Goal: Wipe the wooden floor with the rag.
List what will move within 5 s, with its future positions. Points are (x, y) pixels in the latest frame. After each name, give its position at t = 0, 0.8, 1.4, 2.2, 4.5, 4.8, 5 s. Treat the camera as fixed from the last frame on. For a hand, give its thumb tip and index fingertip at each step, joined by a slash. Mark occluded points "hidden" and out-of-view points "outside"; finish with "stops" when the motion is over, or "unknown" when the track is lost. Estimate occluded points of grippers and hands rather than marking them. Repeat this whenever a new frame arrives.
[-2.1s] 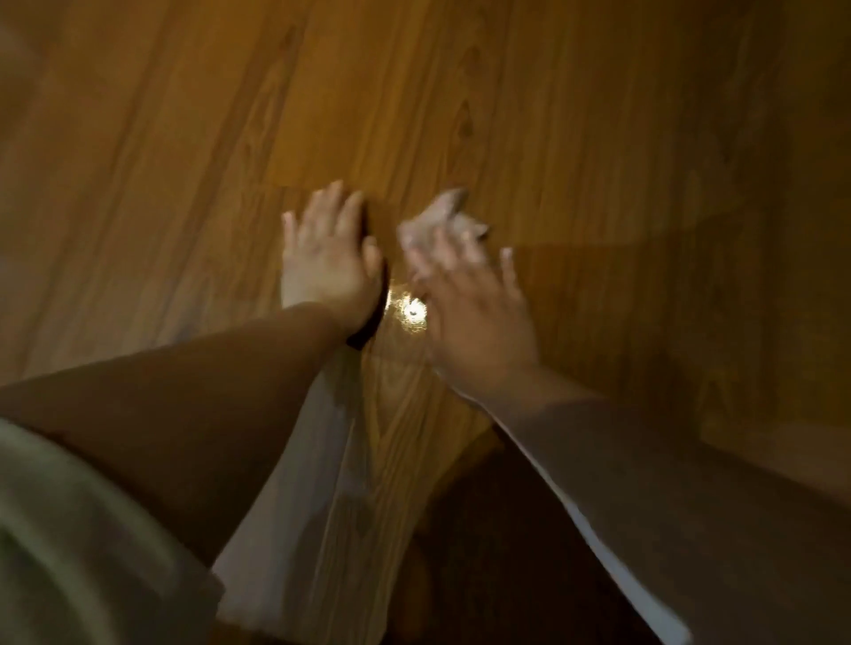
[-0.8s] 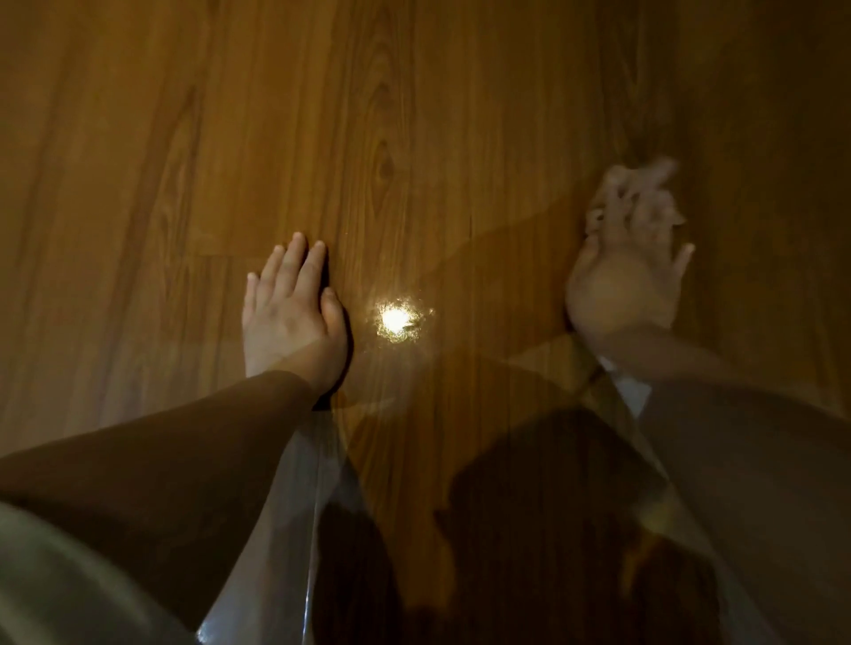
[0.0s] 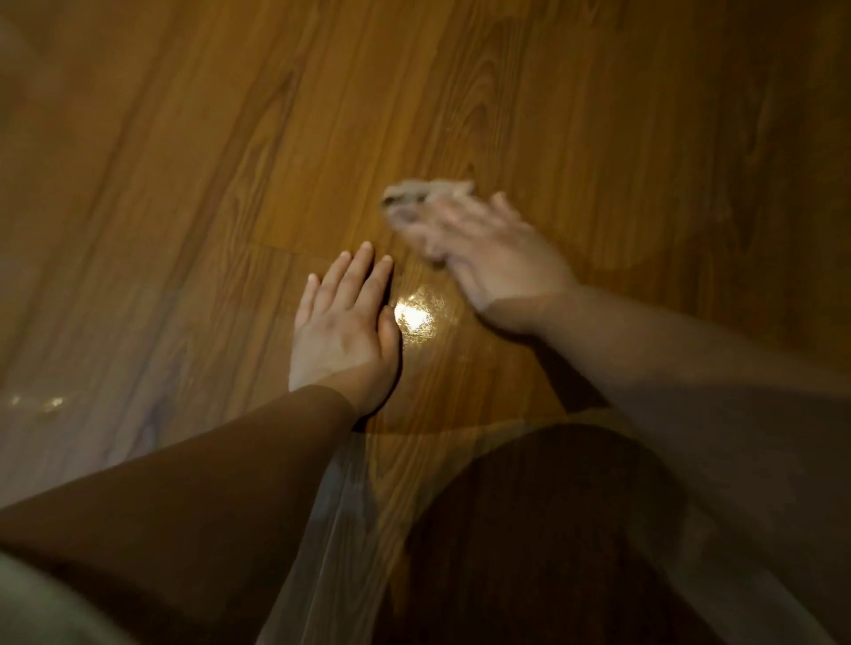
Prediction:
pale pink rag: (428, 206) (616, 290) (656, 412) outside outside outside outside
left hand: (383, 304)/(380, 253) (390, 312)/(384, 258) (592, 297)/(574, 238) (597, 301)/(575, 242) (831, 275)/(809, 210) stops
right hand: (457, 247)/(418, 211) (592, 364)/(594, 293) (681, 480)/(641, 421) outside outside outside outside

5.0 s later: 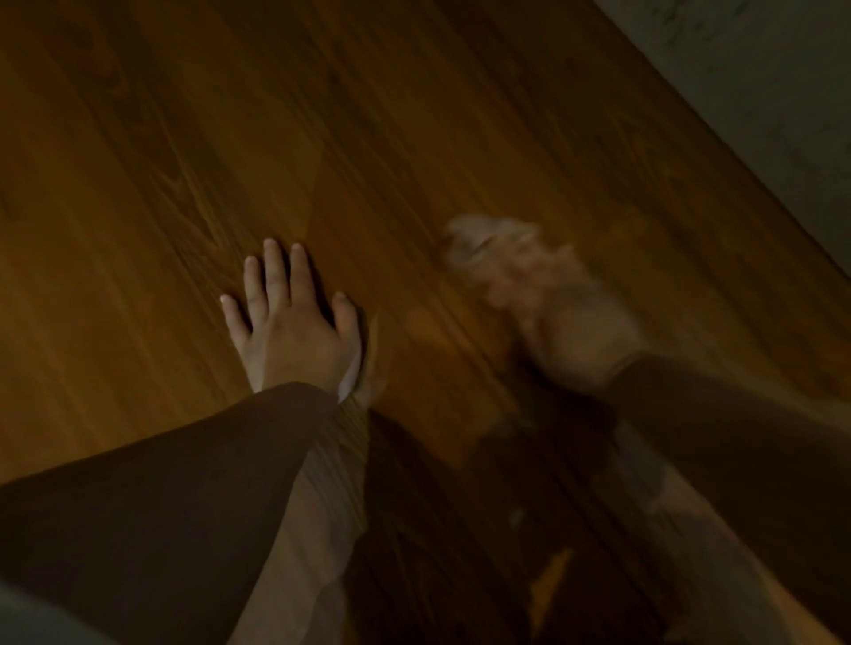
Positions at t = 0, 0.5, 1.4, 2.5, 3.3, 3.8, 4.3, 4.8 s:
pale pink rag: (495, 250) (604, 173) (566, 195) (708, 148) (348, 116) (403, 130) (531, 161) (488, 165)
left hand: (337, 287)/(291, 243) (338, 287)/(291, 243) (342, 287)/(294, 242) (467, 255)/(409, 207) (395, 223)/(364, 182) (401, 220)/(359, 177) (528, 176)/(553, 111) (476, 204)/(493, 151)
right hand: (522, 304)/(480, 262) (592, 230)/(575, 173) (578, 246)/(550, 194) (701, 201)/(706, 148) (386, 135)/(345, 95) (566, 80)/(578, 31) stops

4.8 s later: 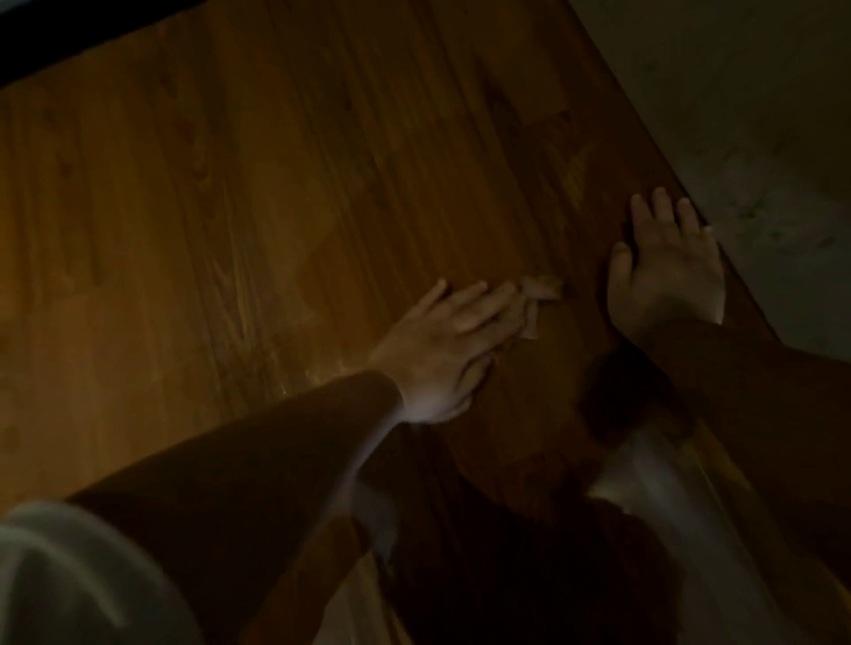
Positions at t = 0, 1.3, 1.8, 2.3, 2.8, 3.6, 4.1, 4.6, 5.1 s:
pale pink rag: (512, 319) (375, 365) (246, 331) (145, 328) (7, 387) (174, 376) (70, 407) outside outside
left hand: (488, 359)/(519, 309) (361, 409)/(382, 356) (254, 370)/(240, 315) (171, 356)/(132, 313) (38, 390)/outside (169, 426)/(173, 372) (78, 453)/(76, 402) (5, 493)/outside outside
right hand: (621, 245)/(643, 194) (513, 277)/(534, 231) (485, 295)/(478, 254) (334, 289)/(322, 246) (237, 315)/(229, 271) (240, 320)/(240, 272) (77, 343)/(65, 300) (88, 352)/(84, 298) (82, 351)/(90, 301)

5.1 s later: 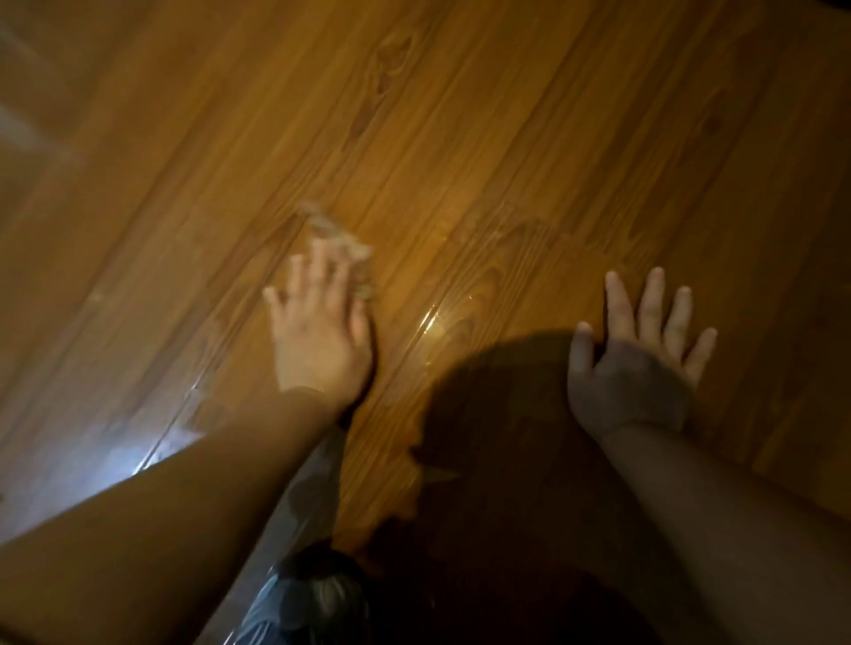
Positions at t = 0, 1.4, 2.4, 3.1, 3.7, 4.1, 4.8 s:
pale pink rag: (339, 262) (491, 117) (693, 172) (830, 354) outside outside outside
left hand: (360, 301)/(348, 257) (504, 148)/(487, 104) (684, 207)/(684, 152) (746, 250)/(783, 191) (724, 252)/(727, 199) outside outside
right hand: (585, 326)/(616, 277) (842, 330)/outside outside outside outside outside outside

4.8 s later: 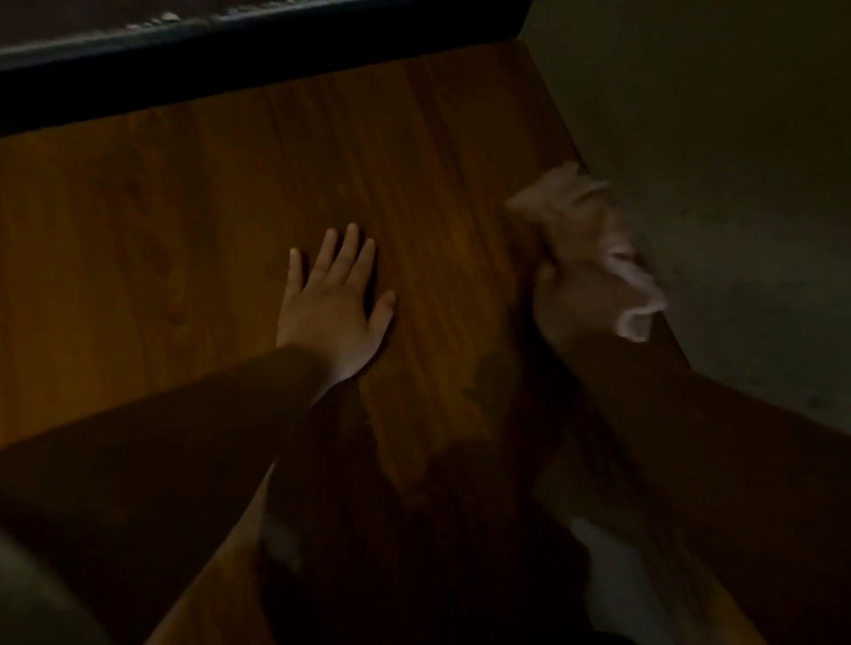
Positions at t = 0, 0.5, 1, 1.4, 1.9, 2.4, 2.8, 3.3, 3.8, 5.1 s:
pale pink rag: (592, 239) (589, 203) (538, 101) (507, 58) (317, 95) (288, 112) (420, 125) (333, 192) (341, 114) (281, 180)
left hand: (394, 286)/(369, 231) (412, 267)/(386, 210) (389, 264)/(383, 210) (347, 200)/(317, 154) (344, 200)/(318, 143) (260, 200)/(233, 161) (263, 204)/(235, 161) (432, 212)/(395, 168) (378, 107)/(365, 75) (323, 201)/(328, 158)
right hand: (547, 262)/(577, 236) (563, 241)/(575, 201) (500, 164)/(523, 131) (466, 88)/(489, 59) (341, 126)/(308, 100) (308, 156)/(274, 128) (388, 174)/(383, 130) (502, 153)/(489, 124) (497, 142)/(489, 108) (368, 127)/(358, 97)

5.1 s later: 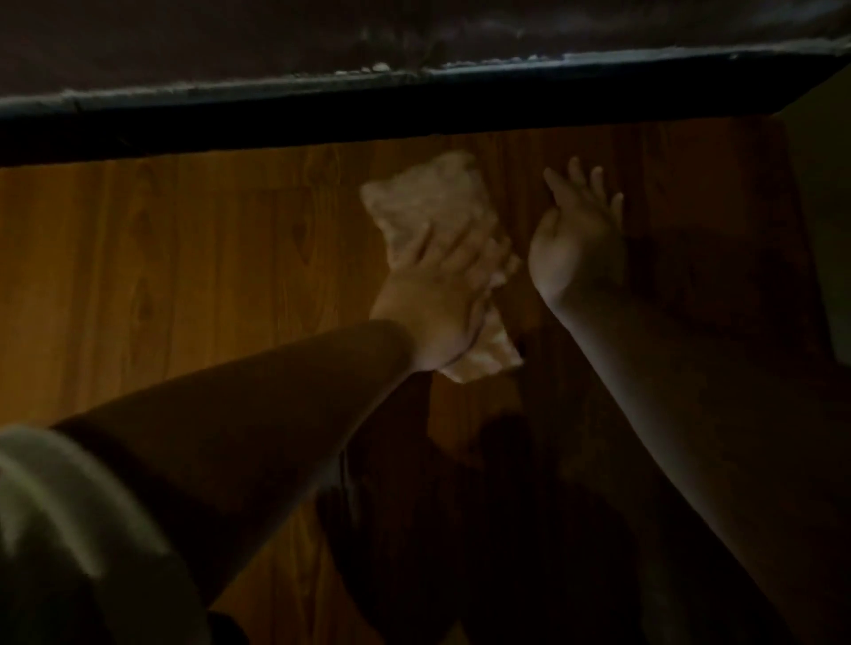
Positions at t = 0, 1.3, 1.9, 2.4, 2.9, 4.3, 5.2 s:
pale pink rag: (445, 253) (362, 358) (301, 418) (327, 317) (288, 368) (214, 182) (126, 335)
left hand: (487, 290)/(501, 234) (394, 366)/(397, 312) (208, 417)/(198, 345) (197, 428)/(195, 344) (172, 370)/(168, 312) outside (162, 347)/(117, 276)
right hand: (555, 205)/(552, 163) (541, 281)/(528, 238) (283, 479)/(230, 441) (295, 361)/(279, 302) (265, 421)/(235, 356) (190, 212)/(183, 166) (231, 223)/(240, 170)

